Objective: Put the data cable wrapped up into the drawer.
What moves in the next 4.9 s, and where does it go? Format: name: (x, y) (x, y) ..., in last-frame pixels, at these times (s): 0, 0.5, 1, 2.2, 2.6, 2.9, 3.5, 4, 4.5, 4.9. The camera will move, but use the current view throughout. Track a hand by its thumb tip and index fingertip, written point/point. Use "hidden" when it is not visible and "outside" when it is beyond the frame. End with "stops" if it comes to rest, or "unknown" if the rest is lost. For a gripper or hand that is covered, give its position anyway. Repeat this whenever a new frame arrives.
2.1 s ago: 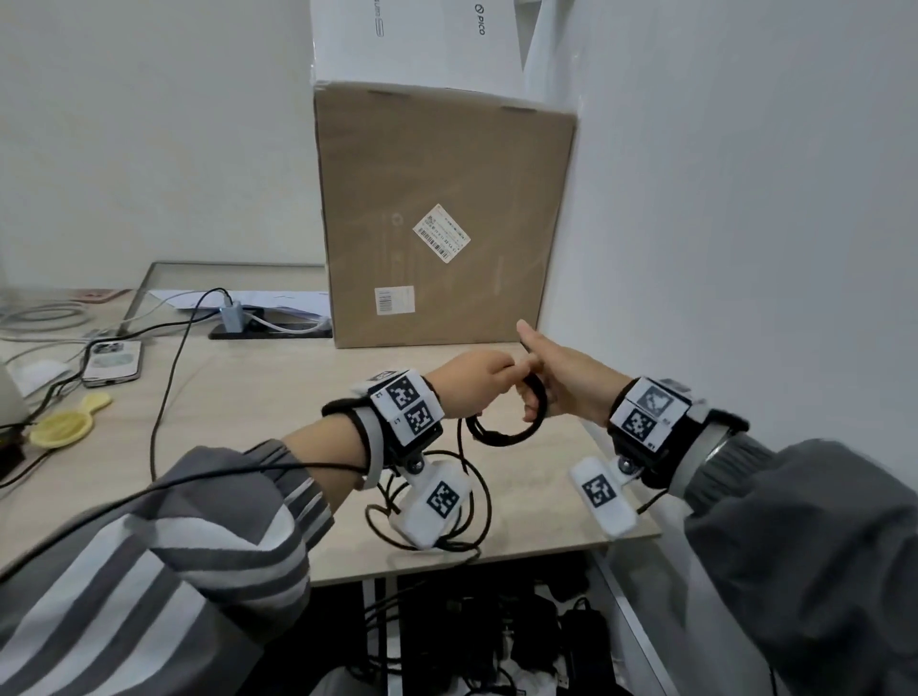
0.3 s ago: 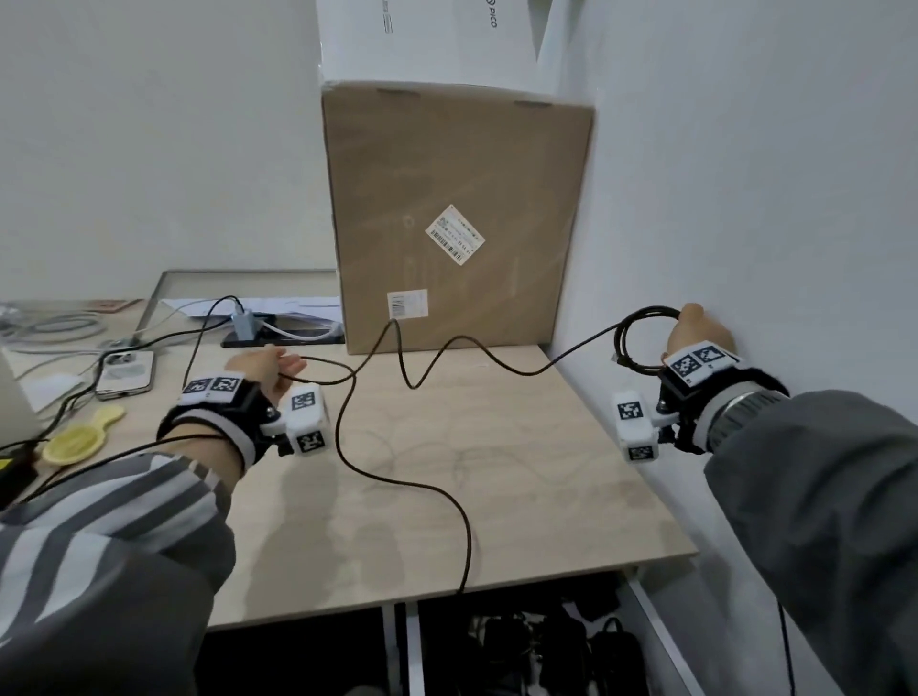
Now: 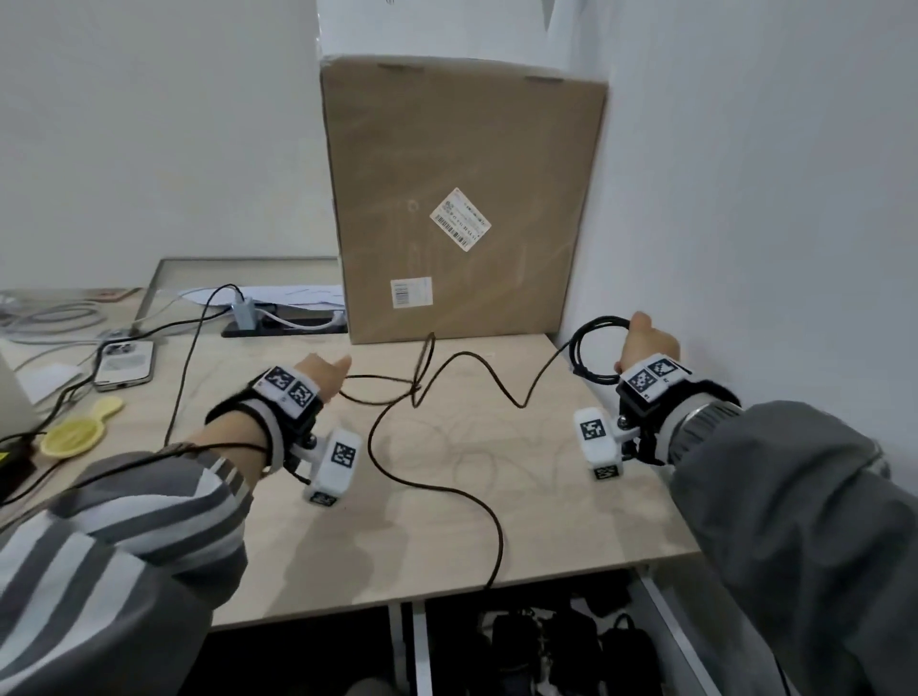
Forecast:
black data cable: (601, 350) (552, 318) (551, 278) (497, 301) (522, 352) (529, 344) (540, 330) (526, 333) (530, 288) (532, 316)
left hand: (349, 353)/(316, 373) (488, 470)/(488, 426) (365, 307)/(366, 304) (476, 285)/(480, 296) (532, 315)/(512, 311) (522, 312)/(518, 333) (533, 320)/(530, 339) (530, 299)/(528, 320) (506, 277)/(515, 295) (520, 290)/(521, 305)
right hand: (638, 317)/(621, 350) (583, 283)/(578, 311) (587, 241)/(583, 274) (533, 277)/(521, 307) (500, 271)/(513, 321) (535, 290)/(538, 315) (575, 258)/(558, 306) (503, 255)/(515, 317) (565, 246)/(565, 276) (501, 250)/(538, 299)

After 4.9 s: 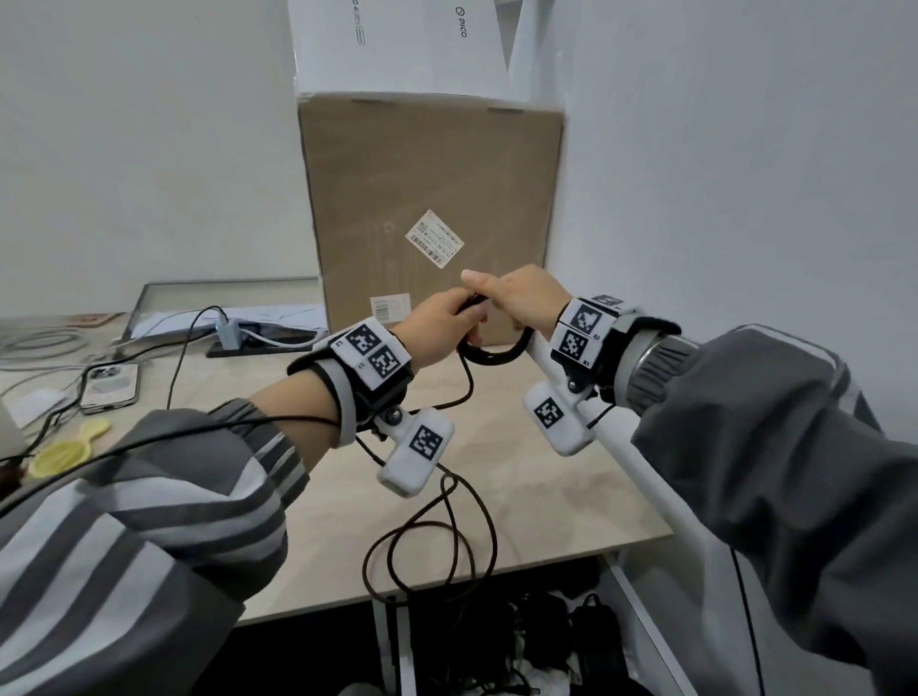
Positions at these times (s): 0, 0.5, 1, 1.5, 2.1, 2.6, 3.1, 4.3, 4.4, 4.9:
black data cable: (495, 327) (498, 299) (479, 303) (480, 345) (472, 322) (481, 291) (487, 304) (495, 266) (512, 263) (570, 313)
left hand: (483, 304)/(485, 317) (479, 290)/(482, 307) (459, 281)/(470, 289) (487, 306)/(485, 303) (478, 282)/(471, 308) (481, 288)/(478, 295) (475, 274)/(472, 292) (473, 311)/(471, 290) (461, 303)/(462, 307) (324, 307)/(318, 320)
right hand: (464, 268)/(500, 311) (526, 255)/(536, 293) (508, 254)/(494, 293) (460, 278)/(486, 300) (466, 251)/(479, 313) (513, 215)/(500, 265) (478, 228)/(489, 290) (527, 210)/(536, 258) (540, 207)/(552, 257) (597, 269)/(589, 312)

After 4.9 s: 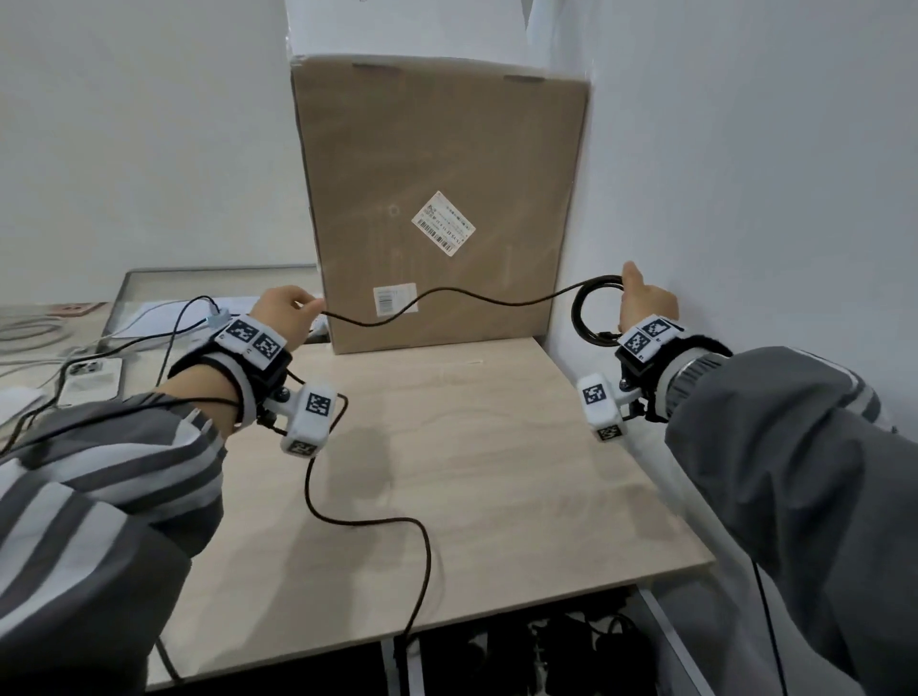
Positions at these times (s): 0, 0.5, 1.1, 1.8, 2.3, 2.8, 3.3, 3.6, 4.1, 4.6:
black data cable: (601, 310) (583, 341) (551, 363) (527, 335) (525, 346) (506, 337) (494, 334) (506, 374) (506, 357) (511, 370)
left hand: (322, 301)/(316, 315) (303, 328)/(301, 340) (382, 362)/(375, 366) (521, 346)/(500, 346) (472, 321)/(487, 331) (493, 328)/(495, 333) (465, 322)/(480, 332) (482, 341)/(494, 350) (491, 335)/(497, 342) (497, 335)/(520, 326)
right hand: (632, 260)/(621, 309) (611, 301)/(609, 340) (564, 321)/(581, 355) (553, 285)/(564, 326) (551, 290)/(562, 337) (556, 291)/(541, 329) (542, 305)/(514, 350) (484, 299)/(486, 351) (526, 288)/(538, 331) (535, 316)/(538, 370)

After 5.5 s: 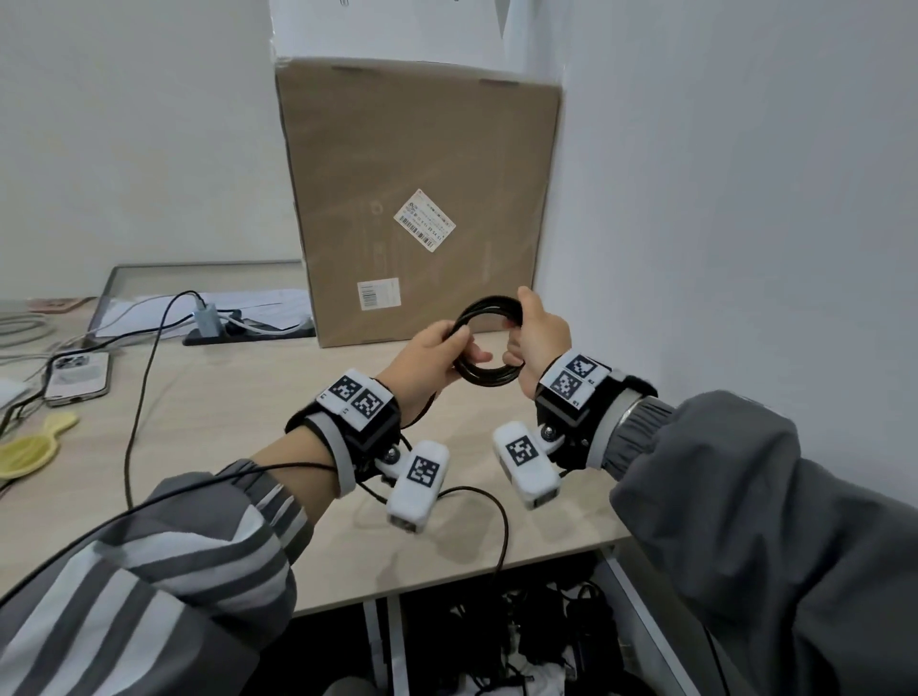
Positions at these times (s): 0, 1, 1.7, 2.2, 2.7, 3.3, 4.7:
black data cable: (489, 340) (482, 341) (491, 334) (496, 345) (496, 377) (570, 321) (589, 335)
left hand: (465, 330)/(474, 342) (462, 311)/(464, 335) (486, 328)/(488, 353) (481, 344)/(472, 314) (484, 343)/(484, 362) (452, 418)/(456, 407) (566, 340)/(577, 357)
right hand: (520, 291)/(505, 324) (513, 300)/(504, 334) (524, 288)/(527, 321) (527, 306)/(524, 336) (503, 300)/(494, 349) (602, 276)/(592, 314) (641, 319)/(615, 341)

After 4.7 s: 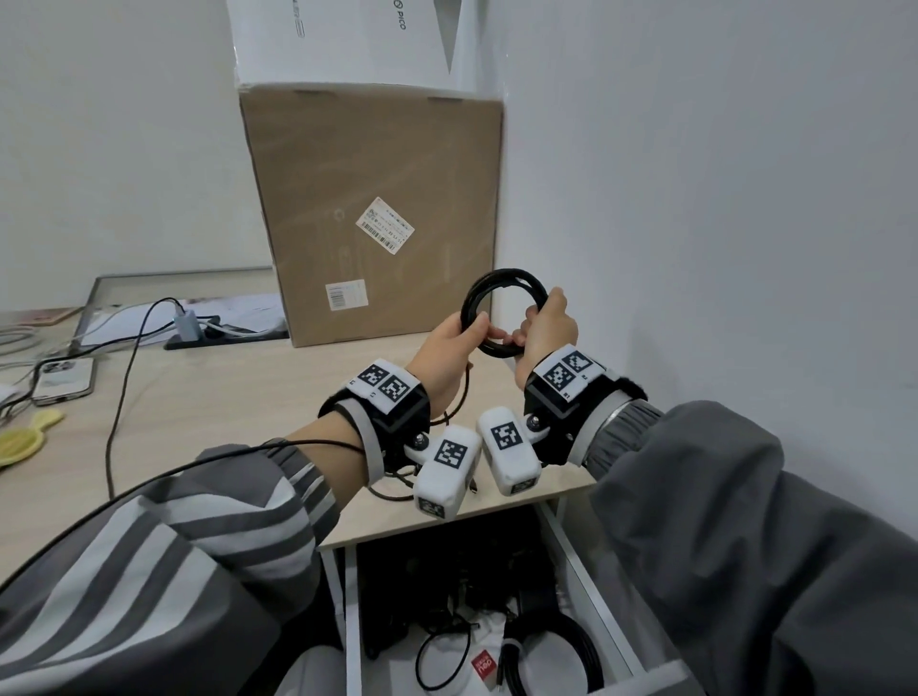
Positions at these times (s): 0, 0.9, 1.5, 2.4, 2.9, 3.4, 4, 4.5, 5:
black data cable: (505, 311) (470, 371) (447, 346) (439, 365) (443, 361) (429, 390) (441, 357) (454, 398) (461, 358)
left hand: (484, 316)/(493, 329) (455, 347)/(462, 360) (428, 334)/(436, 345) (419, 344)/(432, 368) (417, 343)/(431, 354) (424, 358)/(430, 374) (426, 354)/(434, 366) (447, 370)/(451, 380) (437, 354)/(444, 363)
right hand: (552, 297)/(528, 315) (461, 292)/(465, 361) (471, 311)/(462, 344) (465, 313)/(458, 351) (479, 322)/(465, 357) (408, 321)/(417, 371) (465, 317)/(454, 345) (416, 337)/(446, 378) (494, 314)/(482, 348)

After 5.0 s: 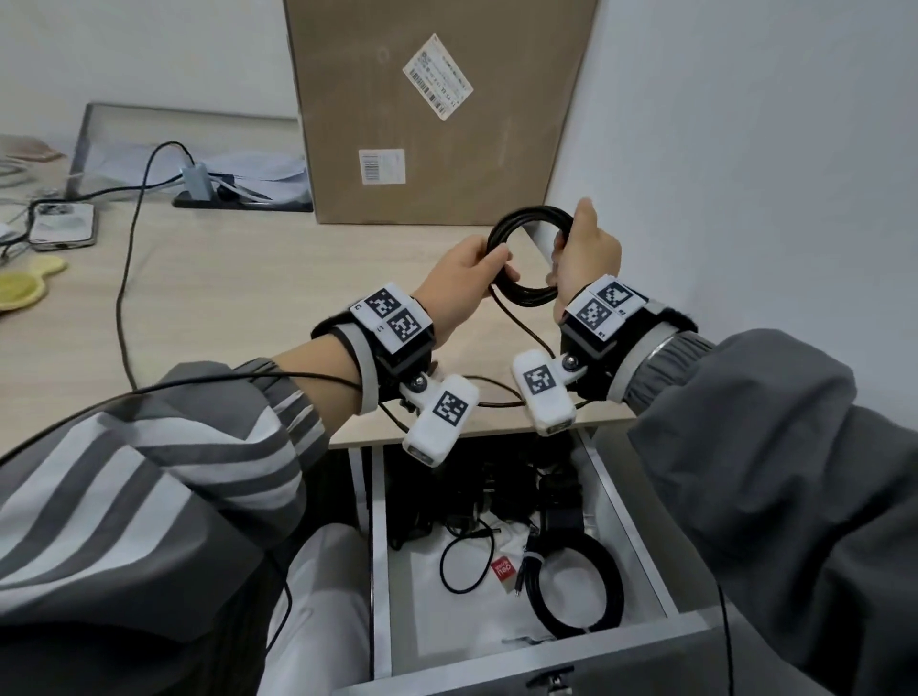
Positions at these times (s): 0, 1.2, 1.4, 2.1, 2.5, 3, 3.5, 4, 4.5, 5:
black data cable: (531, 255) (514, 289) (519, 290) (526, 299) (535, 262) (535, 258) (543, 240) (542, 238) (529, 245) (514, 205)
left hand: (504, 246)/(510, 259) (516, 253)/(516, 276) (521, 255)/(519, 268) (527, 266)/(515, 289) (538, 289)/(524, 284) (528, 232)/(521, 246) (541, 225)/(531, 231) (533, 228)/(526, 224) (518, 226)/(516, 216) (500, 211)/(486, 194)
right hand: (580, 204)/(560, 246) (513, 194)/(514, 260) (502, 211)/(533, 265) (502, 211)/(520, 266) (575, 181)/(558, 242) (577, 191)/(543, 250) (558, 154)/(566, 217) (579, 169)/(560, 235) (533, 225)/(535, 219) (542, 205)/(535, 201)

